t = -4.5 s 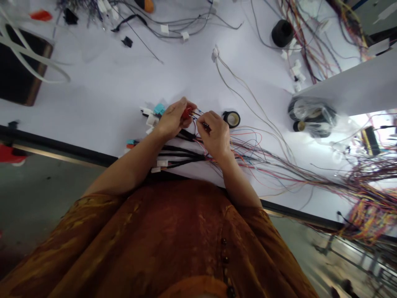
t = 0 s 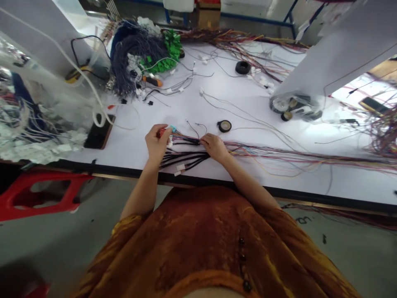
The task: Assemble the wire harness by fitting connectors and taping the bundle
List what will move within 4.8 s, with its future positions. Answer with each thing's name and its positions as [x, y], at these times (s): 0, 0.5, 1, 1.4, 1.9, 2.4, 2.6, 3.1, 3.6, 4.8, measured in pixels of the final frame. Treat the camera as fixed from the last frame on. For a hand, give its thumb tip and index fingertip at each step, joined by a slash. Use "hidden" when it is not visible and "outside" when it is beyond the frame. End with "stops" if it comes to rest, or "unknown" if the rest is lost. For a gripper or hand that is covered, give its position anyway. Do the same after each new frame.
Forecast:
multicolored wire harness with connectors: [233, 149] [215, 146] [218, 145] [212, 142] [207, 144] [205, 143] [207, 140] [211, 141] [204, 142] [200, 143]
black tape roll with pale core: [225, 126] [225, 126] [221, 125] [196, 121] [183, 127] [188, 128] [186, 118] [181, 132] [180, 125] [191, 132]
left hand: [172, 128]/[169, 127] [171, 130]/[167, 124] [173, 130]/[166, 128] [174, 125]/[164, 123] [175, 126]/[165, 121] [173, 120]/[165, 118] [175, 122]/[165, 118] [174, 120]/[165, 119] [174, 123]/[164, 122] [181, 125]/[175, 125]
right hand: [199, 140]/[197, 141] [180, 135]/[181, 140] [217, 124]/[216, 125] [196, 114]/[198, 114] [177, 117]/[181, 121] [185, 120]/[186, 123] [181, 105]/[188, 113] [174, 134]/[176, 129] [181, 117]/[183, 116] [182, 126]/[186, 124]

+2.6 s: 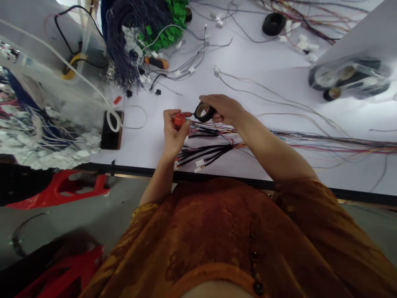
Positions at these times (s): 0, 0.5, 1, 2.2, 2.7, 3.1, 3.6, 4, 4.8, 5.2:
multicolored wire harness with connectors: [231, 139] [235, 139] [227, 141] [224, 145] [254, 137] [257, 135] [263, 136] [269, 132] [271, 131] [266, 133]
black tape roll with pale core: [204, 112] [199, 130] [196, 120] [209, 127] [216, 118] [221, 119] [228, 122] [228, 116] [229, 122] [231, 119]
left hand: [192, 119]/[180, 114] [190, 116]/[179, 114] [191, 122]/[178, 119] [200, 124]/[193, 123] [190, 119]/[183, 120] [207, 118]/[206, 124] [211, 115]/[208, 120] [215, 118]/[212, 122] [233, 136]/[233, 140] [220, 120]/[218, 120]
right hand: [197, 96]/[206, 105] [192, 133]/[193, 126] [197, 110]/[200, 109] [200, 123]/[202, 118] [217, 114]/[215, 109] [220, 125]/[219, 115] [225, 123]/[224, 113] [229, 110]/[229, 109] [235, 116]/[235, 116] [233, 118]/[232, 115]

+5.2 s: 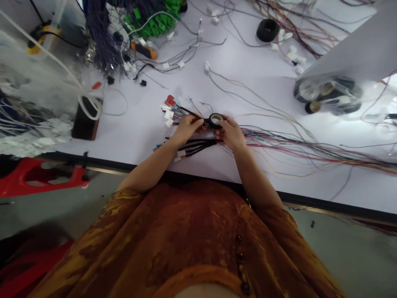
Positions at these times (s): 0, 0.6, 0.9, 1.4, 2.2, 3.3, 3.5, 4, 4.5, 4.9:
multicolored wire harness with connectors: [247, 138] [246, 136] [242, 137] [232, 137] [246, 142] [229, 141] [220, 142] [241, 148] stops
black tape roll with pale core: [216, 121] [212, 124] [219, 120] [232, 112] [240, 112] stops
thin wire with white connector: [254, 105] [254, 105] [254, 105] [254, 105] [254, 105] [254, 105] [254, 105] [254, 105] [245, 94] [223, 122]
left hand: [204, 120]/[203, 120] [206, 122]/[204, 124] [204, 123]/[202, 125] [204, 123]/[202, 128] [189, 126]/[190, 125] [203, 147]/[206, 147] [203, 152]/[204, 150] [198, 110]/[201, 110] [201, 81]/[202, 83] [188, 110]/[193, 112]
right hand: [217, 120]/[217, 117] [209, 124]/[206, 124] [200, 134]/[198, 137] [219, 109]/[222, 109] [213, 134]/[214, 132] [200, 127]/[204, 134] [196, 125]/[200, 132] [198, 133]/[198, 138] [192, 163]/[192, 160] [194, 130]/[193, 138]

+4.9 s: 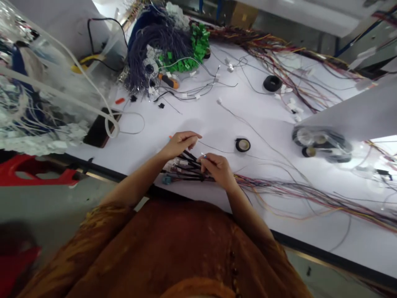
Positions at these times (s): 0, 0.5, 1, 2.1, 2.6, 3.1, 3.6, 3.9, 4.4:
multicolored wire harness with connectors: [239, 180] [230, 180] [231, 181] [235, 180] [235, 178] [241, 181] stops
thin wire with white connector: [226, 152] [222, 159] [225, 164] [230, 173] [232, 172] [245, 176] [240, 170] [236, 174] [238, 174]
thin wire with white connector: [264, 139] [264, 139] [264, 139] [264, 139] [264, 139] [254, 141] [233, 158] [227, 170] [233, 166]
left hand: [198, 139]/[201, 140] [192, 148]/[191, 148] [192, 154]/[193, 155] [192, 158]/[193, 158] [196, 156]/[196, 157] [214, 105]/[219, 101] [201, 150]/[199, 146] [191, 160]/[190, 156] [192, 163]/[192, 159]
right hand: [201, 159]/[198, 165] [187, 173]/[187, 170] [190, 168]/[191, 171] [200, 158]/[204, 167] [204, 157]/[205, 163] [212, 159]/[212, 158] [212, 156]/[210, 160] [204, 159]/[203, 165] [201, 163]/[201, 169]

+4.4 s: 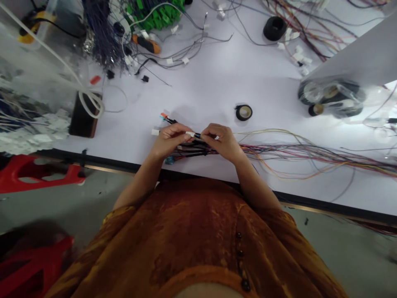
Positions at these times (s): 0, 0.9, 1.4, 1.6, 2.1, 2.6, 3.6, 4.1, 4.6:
multicolored wire harness with connectors: [244, 150] [233, 148] [229, 146] [229, 146] [230, 147] [234, 148] [225, 144] [230, 145] [236, 146]
black tape roll with pale core: [244, 112] [244, 112] [244, 112] [244, 112] [244, 112] [244, 112] [207, 119] [198, 143] [204, 135]
thin wire with white connector: [242, 142] [206, 135] [191, 127] [191, 128] [187, 132] [188, 132] [182, 124] [186, 118] [187, 117]
thin wire with white connector: [236, 133] [191, 133] [184, 127] [185, 127] [184, 132] [188, 132] [187, 124] [193, 120] [194, 119]
left hand: [192, 137]/[191, 133] [182, 139]/[181, 133] [177, 124]/[178, 122] [178, 124]/[180, 124] [177, 127]/[177, 129] [181, 131]/[183, 124] [191, 126]/[189, 129] [195, 119]/[194, 126] [195, 119]/[193, 125]
right hand: [202, 136]/[202, 142] [194, 129]/[193, 135] [189, 123]/[188, 129] [188, 125]/[188, 131] [188, 133]/[185, 134] [199, 133]/[197, 138] [209, 111]/[211, 110] [195, 147]/[198, 136] [200, 134]/[204, 127]

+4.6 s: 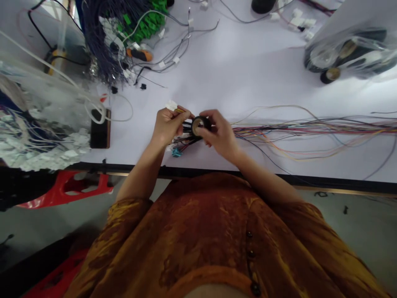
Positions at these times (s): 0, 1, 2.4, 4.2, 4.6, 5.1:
multicolored wire harness with connectors: [239, 133] [247, 130] [240, 130] [256, 131] [256, 132] [253, 133]
black tape roll with pale core: [201, 127] [199, 128] [203, 131] [219, 128] [223, 133] [223, 139]
thin wire with white connector: [182, 112] [188, 114] [190, 102] [184, 129] [195, 139] [207, 145]
thin wire with white connector: [183, 109] [190, 112] [192, 101] [183, 127] [194, 136] [204, 142]
left hand: [190, 113]/[190, 118] [199, 112]/[196, 118] [206, 119]/[207, 123] [199, 128]/[201, 132] [215, 134]/[214, 134] [216, 135]/[219, 139]
right hand: [196, 125]/[200, 117] [206, 127]/[207, 121] [203, 141]/[201, 131] [218, 134]/[220, 132] [219, 138]/[220, 131] [220, 140]/[217, 134]

